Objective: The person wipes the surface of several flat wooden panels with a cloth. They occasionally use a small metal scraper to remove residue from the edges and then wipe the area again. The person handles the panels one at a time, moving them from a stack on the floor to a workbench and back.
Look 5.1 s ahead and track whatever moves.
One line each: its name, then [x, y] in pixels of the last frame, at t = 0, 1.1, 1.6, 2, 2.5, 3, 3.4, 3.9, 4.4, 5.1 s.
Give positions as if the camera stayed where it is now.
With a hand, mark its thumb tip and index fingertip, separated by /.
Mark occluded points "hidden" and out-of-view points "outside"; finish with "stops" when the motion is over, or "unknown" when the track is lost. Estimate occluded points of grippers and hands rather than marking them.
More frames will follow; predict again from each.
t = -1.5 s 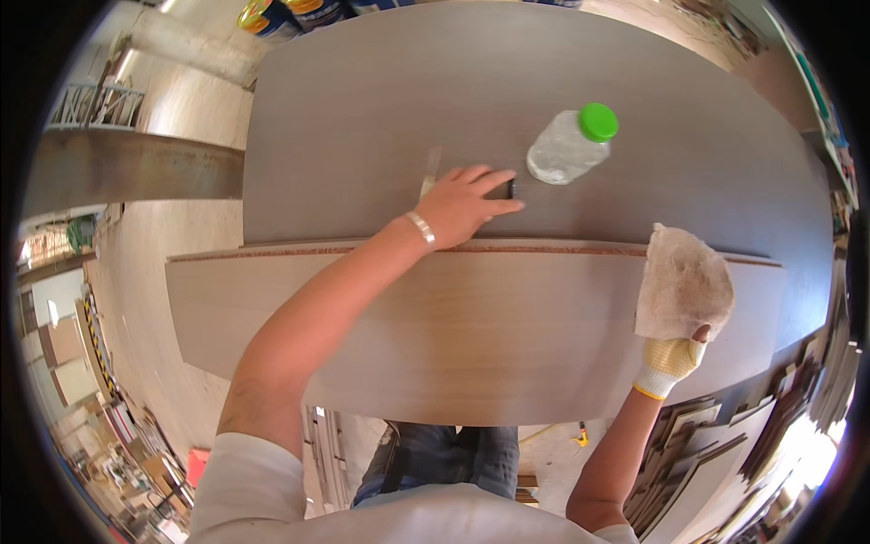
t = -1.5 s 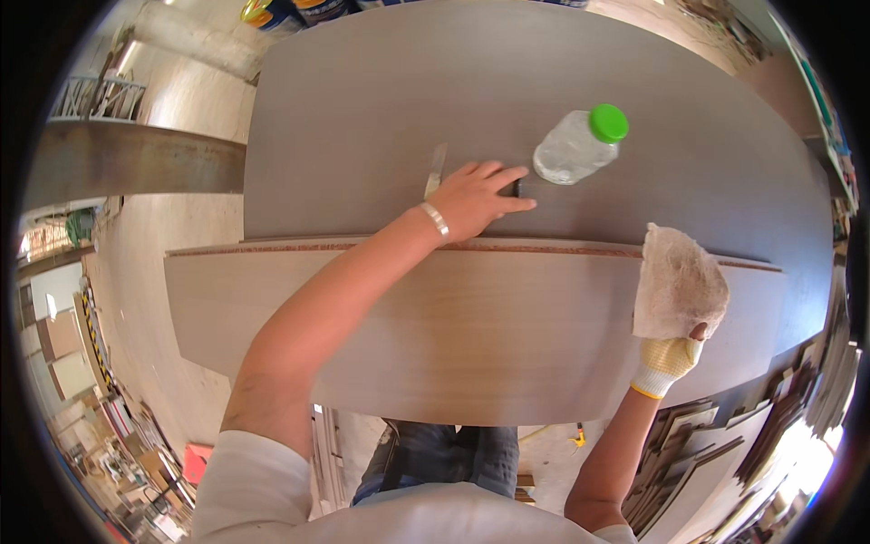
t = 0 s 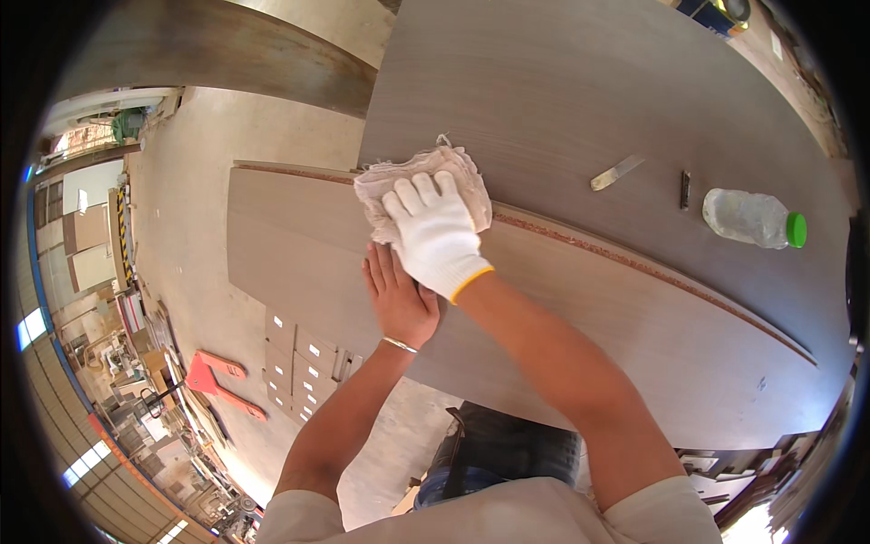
beige cloth rag: [423, 188] [666, 270] [663, 276] [700, 291] [795, 354] [801, 355] [803, 380] [800, 338] [802, 353] [794, 342]
clear plastic bottle with green cap: [752, 219] [752, 219] [752, 219] [752, 219] [752, 219] [752, 219] [743, 209] [810, 283] [829, 318] [816, 323]
left hand: [425, 277]/[393, 242] [428, 281]/[396, 242] [402, 275]/[378, 240] [491, 283]/[474, 246] [697, 345]/[707, 309] [686, 338]/[697, 302] [684, 199]/[652, 137] [772, 270]/[797, 249] [807, 299]/[819, 300] [787, 303]/[804, 302]
right hand: [412, 234]/[411, 208] [648, 318]/[654, 270] [640, 300]/[648, 278] [683, 309]/[694, 291] [789, 350]/[798, 334] [790, 357]/[803, 346] [801, 406]/[805, 380] [809, 356]/[802, 333] [809, 371]/[802, 345] [803, 363]/[794, 332]

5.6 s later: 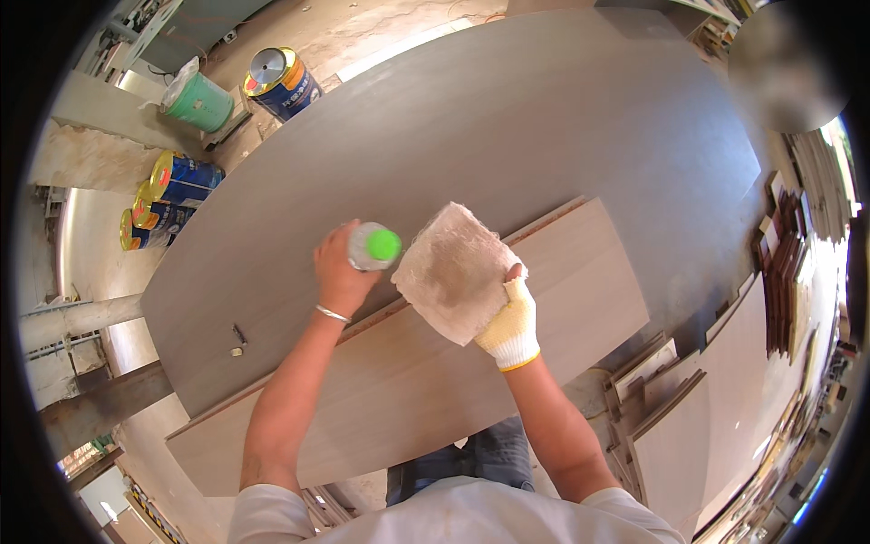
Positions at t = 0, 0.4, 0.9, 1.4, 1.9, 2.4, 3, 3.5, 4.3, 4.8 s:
beige cloth rag: [457, 272] [551, 218] [536, 231] [457, 275] [467, 274] [570, 199] [514, 229] [585, 195] [452, 283] [594, 203]
clear plastic bottle with green cap: [370, 246] [333, 244] stops
left hand: [378, 263]/[358, 226] [343, 315]/[308, 297] unknown
right hand: [528, 262]/[486, 248] [534, 258]/[540, 232] [507, 259]/[501, 229] [453, 291]/[448, 270] [463, 296]/[457, 287] [546, 221]/[540, 211] [524, 228]/[519, 225] [569, 207]/[575, 188] [454, 303]/[452, 293] [580, 223]/[579, 204]

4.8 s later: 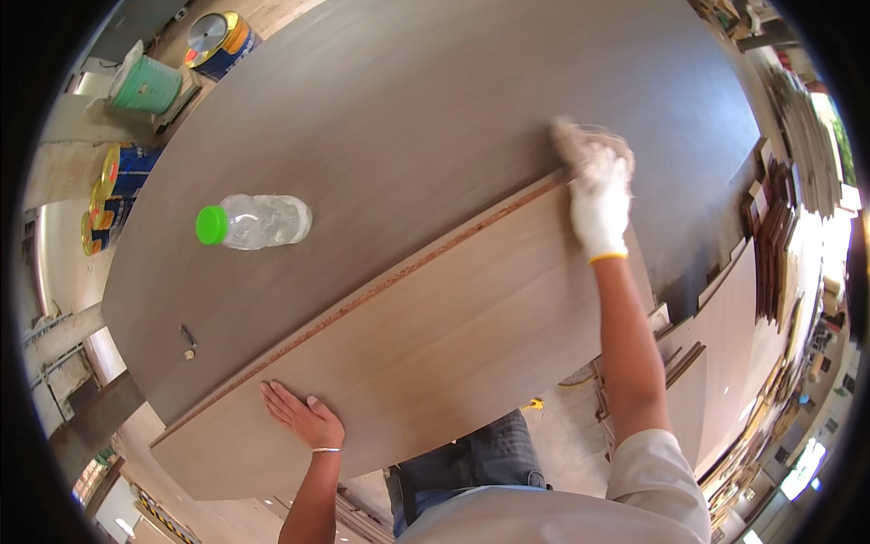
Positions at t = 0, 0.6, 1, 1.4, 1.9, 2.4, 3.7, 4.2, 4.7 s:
beige cloth rag: [593, 152] [359, 293] [426, 263] [388, 299] [400, 279] [407, 274] [586, 265] [577, 263] [573, 264]
small metal scraper blade: [189, 354] [189, 354] [189, 354] [189, 354] [189, 354] [189, 354] [196, 360] [213, 341] [445, 261]
left hand: [310, 395]/[272, 381] [317, 397]/[277, 383] [318, 397]/[278, 384] [321, 395]/[279, 381] [326, 391]/[285, 377] [327, 391]/[285, 377] [200, 352]/[193, 353] [215, 341]/[212, 328] [441, 246]/[415, 242]
right hand: [576, 177]/[574, 154] [354, 323]/[342, 297] [403, 314]/[387, 288] [382, 338]/[362, 315] [401, 317]/[376, 290] [409, 309]/[382, 272] [583, 304]/[609, 284] [577, 304]/[603, 278] [572, 303]/[598, 276]

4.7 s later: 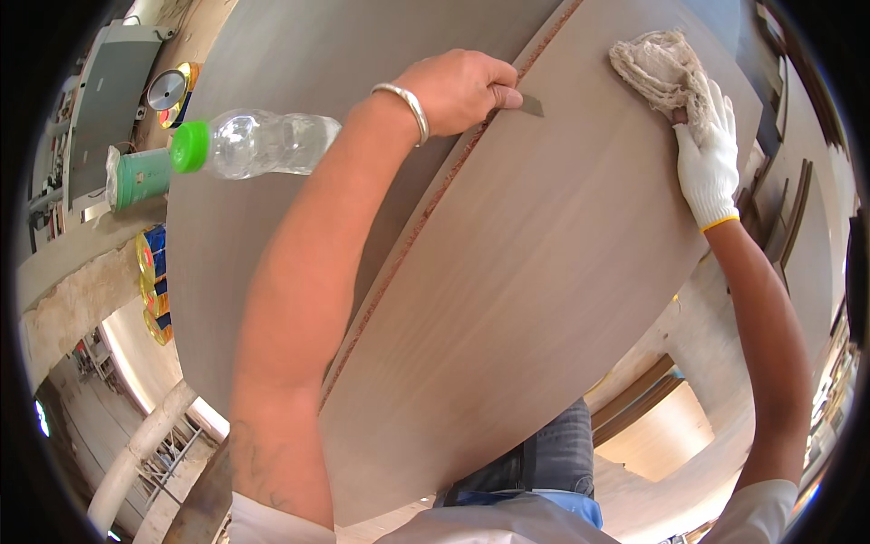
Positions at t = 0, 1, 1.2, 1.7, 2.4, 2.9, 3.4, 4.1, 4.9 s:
beige cloth rag: [662, 73] [660, 73] [660, 76] [654, 75] [646, 83] [616, 117] stops
small metal scraper blade: [525, 102] [515, 116] [498, 142] [508, 130] [489, 132] [542, 57] [521, 87] [481, 154] [464, 180]
left hand: [510, 94]/[476, 102] [491, 103]/[482, 108] [478, 123]/[471, 129] [480, 112]/[477, 118] [470, 118]/[458, 124] [527, 42]/[522, 51] [509, 68]/[501, 72] [470, 131]/[459, 138] [452, 157]/[442, 165]
right hand: [684, 121]/[694, 75] [680, 120]/[689, 73] [682, 122]/[693, 77] [677, 123]/[684, 78] [660, 139]/[669, 96] [630, 181]/[647, 132] [630, 178]/[646, 130] stops

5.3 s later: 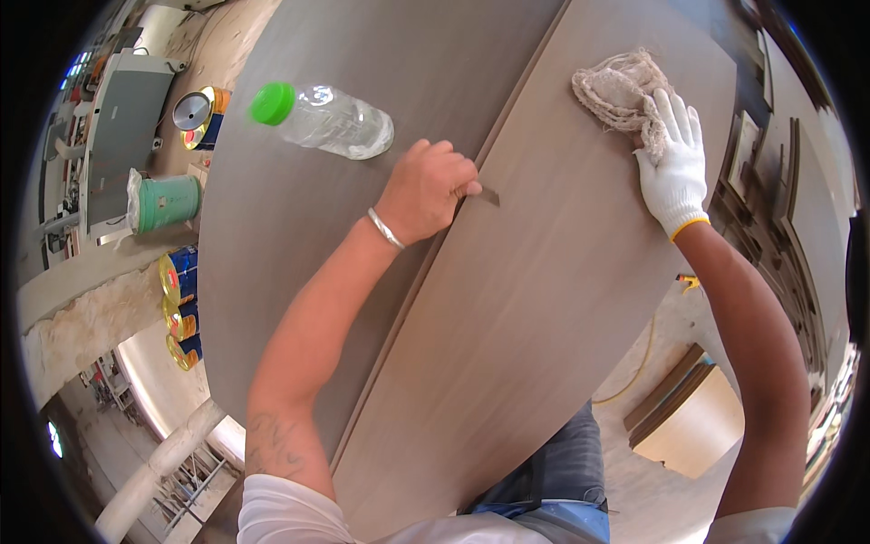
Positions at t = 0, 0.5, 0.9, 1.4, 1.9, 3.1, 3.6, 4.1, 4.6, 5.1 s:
beige cloth rag: [621, 94] [620, 90] [623, 90] [626, 88] [630, 86] [619, 100] stops
small metal scraper blade: [485, 194] [479, 199] [441, 275] [433, 297] [396, 314] [490, 120] [521, 44] [518, 47] [520, 52] [526, 40]
left hand: [469, 182]/[459, 187] [467, 190]/[457, 193] [429, 263]/[420, 270] [424, 287]/[411, 293] [392, 321]/[388, 322] [501, 127]/[490, 133] [533, 58]/[525, 64] [526, 63]/[521, 66] [529, 64]/[523, 68] [532, 55]/[528, 55]
right hand: [646, 144]/[646, 95] [646, 139]/[647, 93] [650, 137]/[651, 91] [654, 131]/[652, 89] [659, 126]/[660, 84] [643, 149]/[644, 105] [638, 158]/[639, 111] stops

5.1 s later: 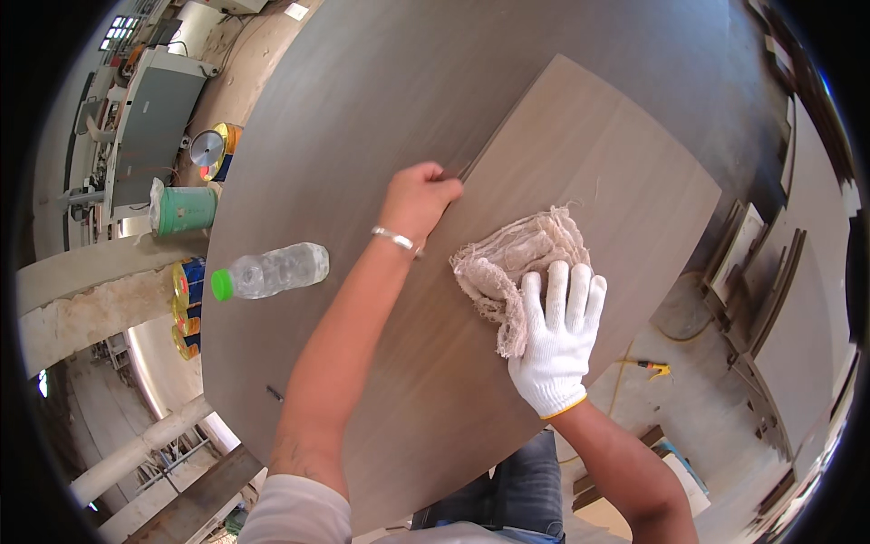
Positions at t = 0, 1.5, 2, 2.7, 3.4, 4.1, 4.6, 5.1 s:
beige cloth rag: [519, 265] [509, 265] [517, 264] [519, 266] [519, 266] [424, 249] [550, 79] [490, 146]
small metal scraper blade: [455, 170] hidden [438, 191] [436, 196] [423, 229] [339, 359] [304, 342] [304, 349]
left hand: [459, 188]/[454, 189] [506, 110]/[493, 109] [447, 209]/[437, 213] [443, 212]/[434, 216] [438, 239]/[431, 240] [350, 355]/[341, 343] [308, 354]/[299, 347] [311, 355]/[301, 354]
right hand: [526, 324]/[539, 279] [520, 326]/[531, 280] [527, 324]/[537, 275] [526, 320]/[539, 279] [528, 317]/[539, 276] [431, 271]/[414, 257] [547, 113]/[535, 90] [502, 166]/[485, 146]

